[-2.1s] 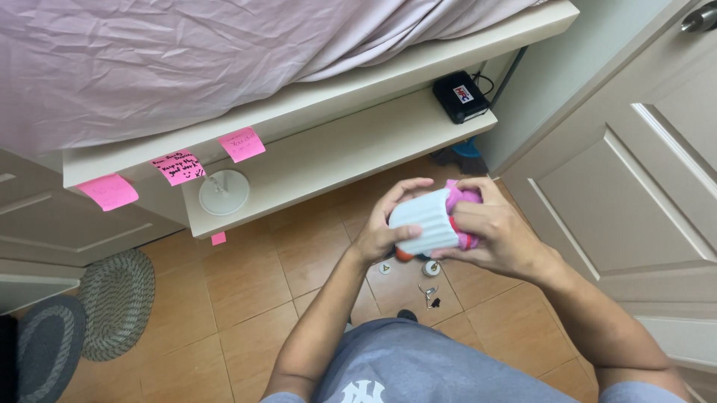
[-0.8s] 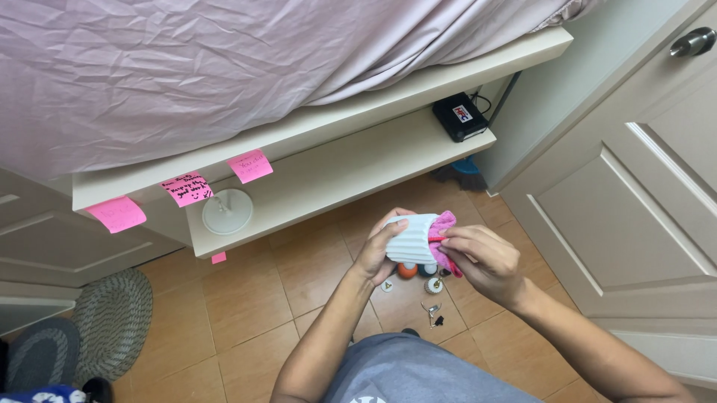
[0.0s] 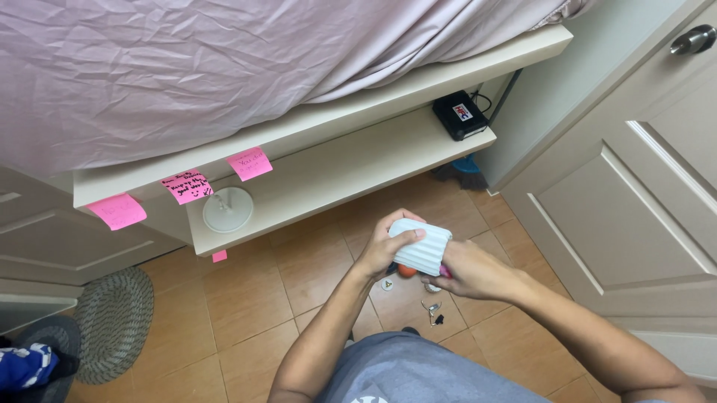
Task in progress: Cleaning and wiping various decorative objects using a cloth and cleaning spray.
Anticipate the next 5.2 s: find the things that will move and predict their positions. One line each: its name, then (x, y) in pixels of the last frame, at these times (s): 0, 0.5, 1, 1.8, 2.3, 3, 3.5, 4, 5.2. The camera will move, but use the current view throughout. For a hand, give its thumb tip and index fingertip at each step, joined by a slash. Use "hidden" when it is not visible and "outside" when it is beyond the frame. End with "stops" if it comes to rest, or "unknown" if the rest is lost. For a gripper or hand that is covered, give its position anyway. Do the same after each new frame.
white ribbed jar: (421, 247) (415, 236) (406, 236) (420, 256) (433, 261) (390, 238) (393, 236) (426, 249) (414, 255)
pink cloth with red trim: (445, 269) (457, 244) (453, 243) (464, 264) (469, 274) (435, 243) (429, 234) (457, 271) (448, 265)
left hand: (420, 234)/(423, 225) (410, 227)/(414, 214) (400, 220)/(408, 215) (421, 239)/(422, 236) (431, 249)/(434, 240) (391, 219)/(405, 216) (391, 221)/(395, 218) (423, 232)/(427, 228) (408, 238)/(415, 233)
right hand: (429, 282)/(424, 264) (444, 244)/(432, 239) (443, 245)/(454, 225) (426, 296)/(419, 270) (459, 286)/(450, 276) (438, 294)/(446, 242) (435, 293)/(423, 257) (441, 291)/(428, 257) (450, 273)/(431, 263)

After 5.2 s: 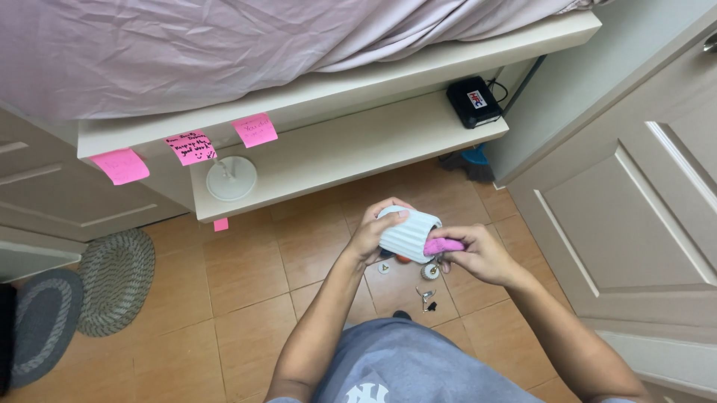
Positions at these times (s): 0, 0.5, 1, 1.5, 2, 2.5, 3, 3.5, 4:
white ribbed jar: (409, 234) (364, 206) (362, 217) (394, 233) (393, 236) (386, 285) (349, 265) (313, 198) (285, 147)
pink cloth with red trim: (443, 246) (455, 189) (367, 215) (404, 255) (474, 250) (395, 315) (349, 277) (355, 268) (371, 292)
left hand: (405, 216)/(412, 212) (324, 177)/(346, 179) (337, 188)/(349, 189) (381, 214)/(385, 211) (375, 227)/(387, 222) (358, 270)/(380, 265) (333, 282)/(328, 242) (319, 215)/(295, 197) (300, 181)/(278, 166)
right hand: (443, 254)/(425, 243) (461, 247)/(476, 234) (369, 265)/(354, 209) (387, 266)/(383, 249) (511, 244)/(496, 246) (368, 312)/(371, 253) (326, 272)/(331, 236) (349, 252)/(355, 234) (362, 277)/(364, 266)

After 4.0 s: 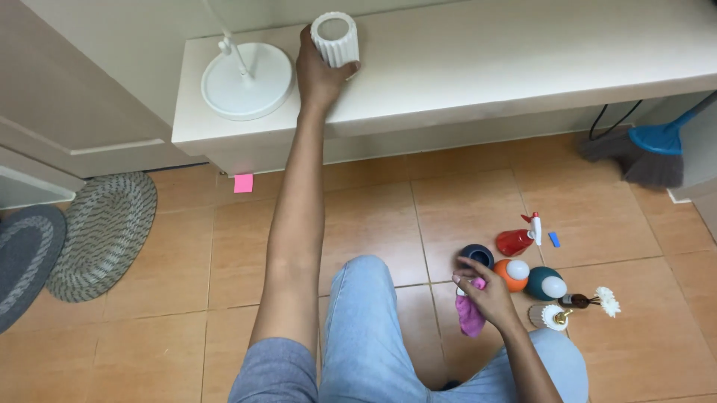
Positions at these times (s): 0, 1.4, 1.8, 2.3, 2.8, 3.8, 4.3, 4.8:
white ribbed jar: (336, 39) (340, 59) stops
pink cloth with red trim: (470, 309) (498, 254) (589, 295) (622, 327) (602, 331) (581, 303) outside hidden
white lid with gold deer: (513, 258) (513, 258) (513, 258) (485, 279) (511, 278) (615, 273) hidden hidden
left hand: (359, 62)/(318, 22) (486, 255)/(486, 248) (581, 337)/(587, 314) (488, 286)/(481, 281) (482, 290)/(479, 279) (588, 258)/(581, 268) outside unknown
right hand: (456, 276)/(459, 256) (546, 276)/(551, 273) (641, 313)/(610, 282) (634, 324)/(625, 303) (623, 335)/(610, 314) (599, 292)/(599, 270) outside unknown

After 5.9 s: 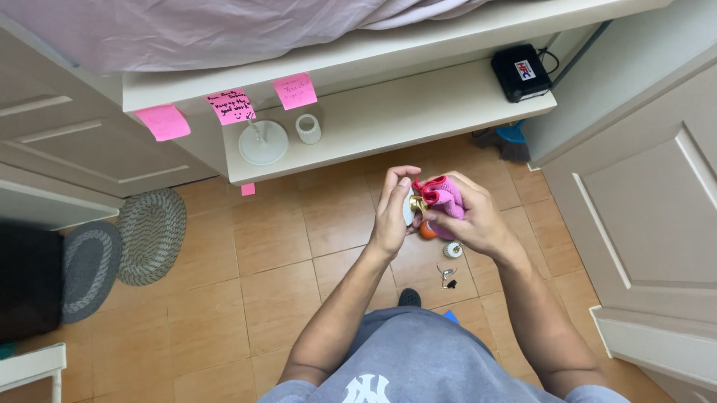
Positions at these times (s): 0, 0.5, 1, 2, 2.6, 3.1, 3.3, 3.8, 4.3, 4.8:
pink cloth with red trim: (441, 204) (387, 205) (366, 229) (411, 197) (396, 211) (387, 200) (368, 201) (341, 197) (336, 203) (475, 242)
white lid with gold deer: (412, 206) (366, 187) (334, 204) (337, 204) (382, 226) (372, 211) (346, 205) (331, 206) (326, 209) (361, 196)
left hand: (403, 179)/(418, 173) (370, 184)/(371, 160) (344, 203)/(348, 184) (323, 184)/(350, 182) (381, 231)/(376, 205) (363, 213)/(370, 190) (335, 201)/(344, 185) (313, 195)/(331, 181) (330, 200)/(332, 190) (350, 180)/(362, 178)
right hand: (423, 219)/(428, 188) (379, 212)/(377, 169) (356, 222)/(361, 221) (436, 195)/(430, 194) (397, 226)/(400, 211) (410, 237)/(392, 205) (368, 236)/(372, 204) (366, 218)/(363, 177) (331, 206)/(336, 194) (507, 270)/(533, 247)

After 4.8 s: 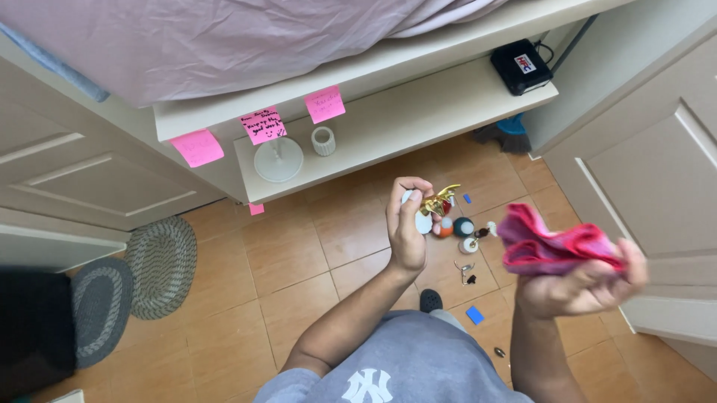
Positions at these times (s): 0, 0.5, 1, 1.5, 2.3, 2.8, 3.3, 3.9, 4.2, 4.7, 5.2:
pink cloth with red trim: (557, 245) (644, 233) (517, 219) (488, 241) (481, 231) (494, 231) (474, 213) (427, 218) (420, 227) (468, 228) (486, 237)
white lid with gold deer: (426, 209) (519, 228) (487, 235) (455, 238) (453, 232) (469, 219) (446, 207) (399, 222) (385, 204) (450, 207) (474, 213)
left hand: (414, 194)/(424, 191) (500, 205)/(524, 207) (476, 206)/(491, 179) (450, 205)/(462, 191) (455, 201)/(470, 187) (468, 198)/(483, 180) (440, 197)/(449, 186) (385, 213)/(407, 200) (373, 195)/(394, 196) (447, 199)/(460, 201) (467, 202)/(478, 206)
right hand: (599, 270)/(619, 246) (711, 270)/outside (516, 224)/(512, 212) (487, 245)/(470, 207) (484, 230)/(489, 193) (494, 215)/(501, 210) (466, 214)/(484, 182) (411, 206)/(415, 185) (441, 207)/(438, 178) (461, 233)/(458, 220) (474, 247)/(486, 206)

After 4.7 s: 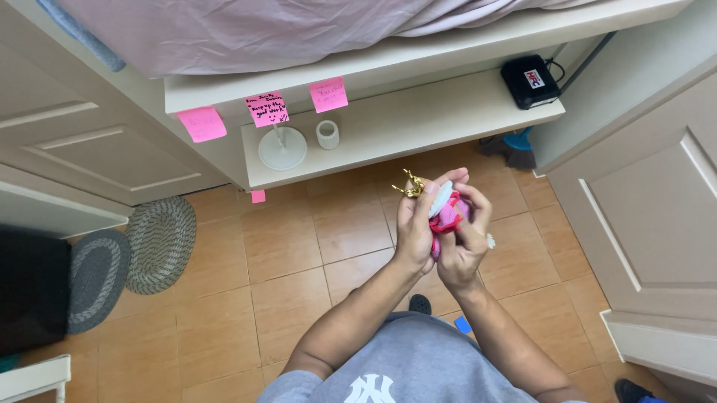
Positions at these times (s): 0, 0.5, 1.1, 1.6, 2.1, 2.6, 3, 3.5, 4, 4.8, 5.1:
pink cloth with red trim: (449, 217) (465, 228) (443, 224) (461, 262) (464, 251) (494, 224) (463, 225) (448, 228) (457, 223) (469, 218) (466, 234)
white lid with gold deer: (431, 195) (452, 200) (427, 197) (428, 202) (451, 207) (444, 208) (446, 216) (436, 209) (444, 209) (454, 207) (465, 209)
left hand: (429, 186)/(442, 189) (446, 188)/(457, 194) (422, 187)/(433, 189) (426, 192)/(431, 192) (451, 200)/(457, 200) (444, 196)/(452, 200) (450, 211)/(471, 193) (438, 198)/(446, 184) (447, 197)/(451, 184) (452, 181)/(467, 183) (465, 191)/(468, 183)
right hand: (442, 222)/(440, 209) (453, 237)/(468, 197) (428, 217)/(437, 188) (436, 250)/(426, 233) (454, 244)/(453, 212) (502, 224)/(497, 200) (454, 221)/(460, 198) (436, 221)/(442, 198) (451, 218)/(459, 197) (456, 213)/(463, 196) (457, 218)/(458, 209)

